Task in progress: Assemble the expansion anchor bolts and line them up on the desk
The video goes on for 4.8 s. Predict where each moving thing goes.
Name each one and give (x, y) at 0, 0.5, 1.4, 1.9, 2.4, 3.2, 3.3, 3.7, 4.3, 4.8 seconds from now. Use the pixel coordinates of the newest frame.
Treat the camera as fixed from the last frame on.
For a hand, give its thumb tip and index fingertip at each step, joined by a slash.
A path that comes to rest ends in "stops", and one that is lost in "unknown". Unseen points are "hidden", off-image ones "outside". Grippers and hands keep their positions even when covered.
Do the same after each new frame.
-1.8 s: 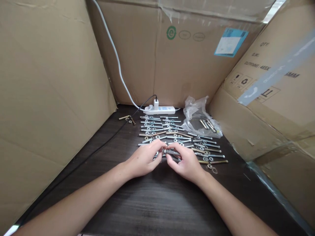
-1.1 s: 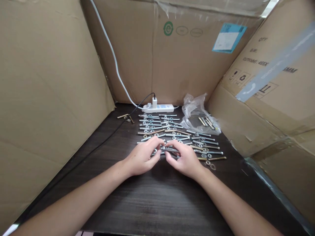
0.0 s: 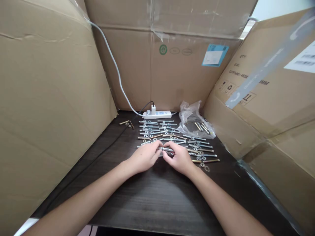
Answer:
left hand: (161, 151)/(161, 151) (161, 146)/(163, 145) (161, 145)/(161, 149) (160, 147)/(162, 145) (162, 147)/(163, 148) (162, 147)/(163, 150) (162, 146)/(162, 152) (162, 147)/(160, 154) (163, 147)/(162, 155) (164, 145)/(160, 157)

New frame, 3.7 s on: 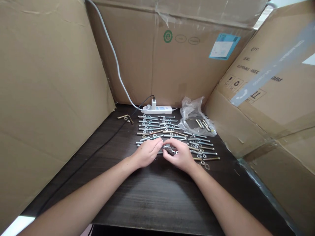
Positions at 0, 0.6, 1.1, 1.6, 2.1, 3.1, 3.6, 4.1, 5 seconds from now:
silver expansion anchor bolt: (167, 147) (168, 147) (168, 147) (167, 146) (158, 145) (159, 145) (162, 145) (166, 145) (145, 133)
left hand: (162, 144)/(161, 151) (163, 144)/(162, 153) (165, 143)/(160, 155) (165, 140)/(160, 152) (161, 141)/(161, 147) (162, 141)/(161, 148) (161, 141)/(163, 146) (162, 146)/(162, 146) (150, 132)/(148, 135)
right hand: (165, 151)/(162, 146) (166, 149)/(163, 146) (165, 150)/(163, 147) (166, 150)/(163, 146) (175, 142)/(173, 137) (168, 146)/(164, 139) (165, 148)/(160, 142) (169, 147)/(167, 146) (174, 141)/(172, 143)

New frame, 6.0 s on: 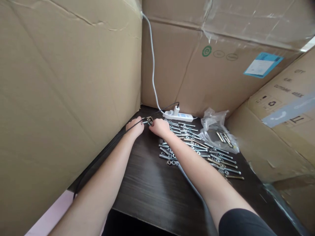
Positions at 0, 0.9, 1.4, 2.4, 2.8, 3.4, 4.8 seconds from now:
silver expansion anchor bolt: (223, 138) (223, 138) (223, 138) (223, 138) (223, 138) (226, 136) (196, 151)
left hand: (142, 124)/(142, 123) (150, 129)/(154, 127) (159, 136)/(159, 139) (164, 138)/(165, 141) (171, 137)/(170, 141) (169, 135)/(169, 139) (187, 152)/(190, 149)
right hand: (152, 127)/(154, 126) (216, 153)/(214, 155) (219, 153)/(215, 156) (216, 153)/(213, 156) (233, 149)/(227, 150) (225, 138)/(224, 139) (195, 154)/(192, 150)

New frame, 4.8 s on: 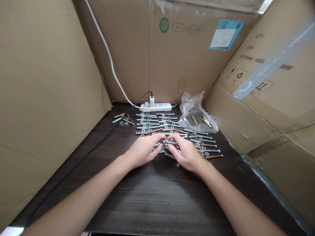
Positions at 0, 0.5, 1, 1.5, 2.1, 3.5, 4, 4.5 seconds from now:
left hand: (161, 145)/(165, 141) (163, 145)/(165, 141) (161, 142)/(162, 143) (163, 144)/(160, 151) (164, 148)/(164, 148) stops
right hand: (169, 146)/(167, 142) (166, 146)/(166, 148) (165, 148)/(165, 150) (164, 149)/(165, 150) (167, 151)/(163, 146) stops

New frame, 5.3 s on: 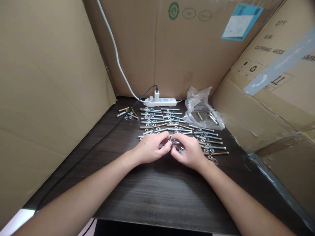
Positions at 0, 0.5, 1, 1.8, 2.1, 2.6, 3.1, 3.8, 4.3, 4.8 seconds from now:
left hand: (171, 144)/(166, 146) (171, 146)/(171, 142) (170, 142)/(169, 142) (171, 141)/(165, 147) (170, 141)/(164, 148) (170, 145)/(171, 143) (168, 141)/(170, 142) (170, 143)/(178, 144) (170, 145)/(166, 148) (169, 144)/(173, 145)
right hand: (173, 147)/(169, 143) (174, 147)/(171, 142) (174, 147)/(170, 143) (173, 147)/(169, 143) (173, 147)/(169, 144) (173, 146)/(169, 143) (174, 146)/(170, 143) (177, 145)/(173, 145) (178, 146)/(174, 147) (177, 145)/(174, 149)

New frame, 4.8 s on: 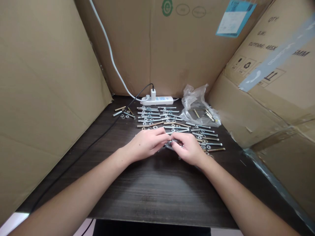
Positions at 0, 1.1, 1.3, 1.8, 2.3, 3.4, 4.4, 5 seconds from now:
silver expansion anchor bolt: (173, 142) (172, 142) (172, 143) (173, 142) (172, 143) (172, 143) (170, 137) (166, 142)
left hand: (165, 142)/(169, 143) (166, 143)/(168, 144) (167, 144)/(165, 147) (167, 143)/(173, 142) (168, 144)/(165, 147) (167, 144)/(172, 142) (166, 139)/(163, 139) (165, 135)/(165, 142)
right hand: (173, 143)/(171, 147) (173, 144)/(171, 147) (173, 144)/(172, 147) (174, 143)/(172, 147) (174, 143)/(172, 147) (173, 143)/(172, 147) (169, 140)/(166, 135) (166, 144)/(161, 138)

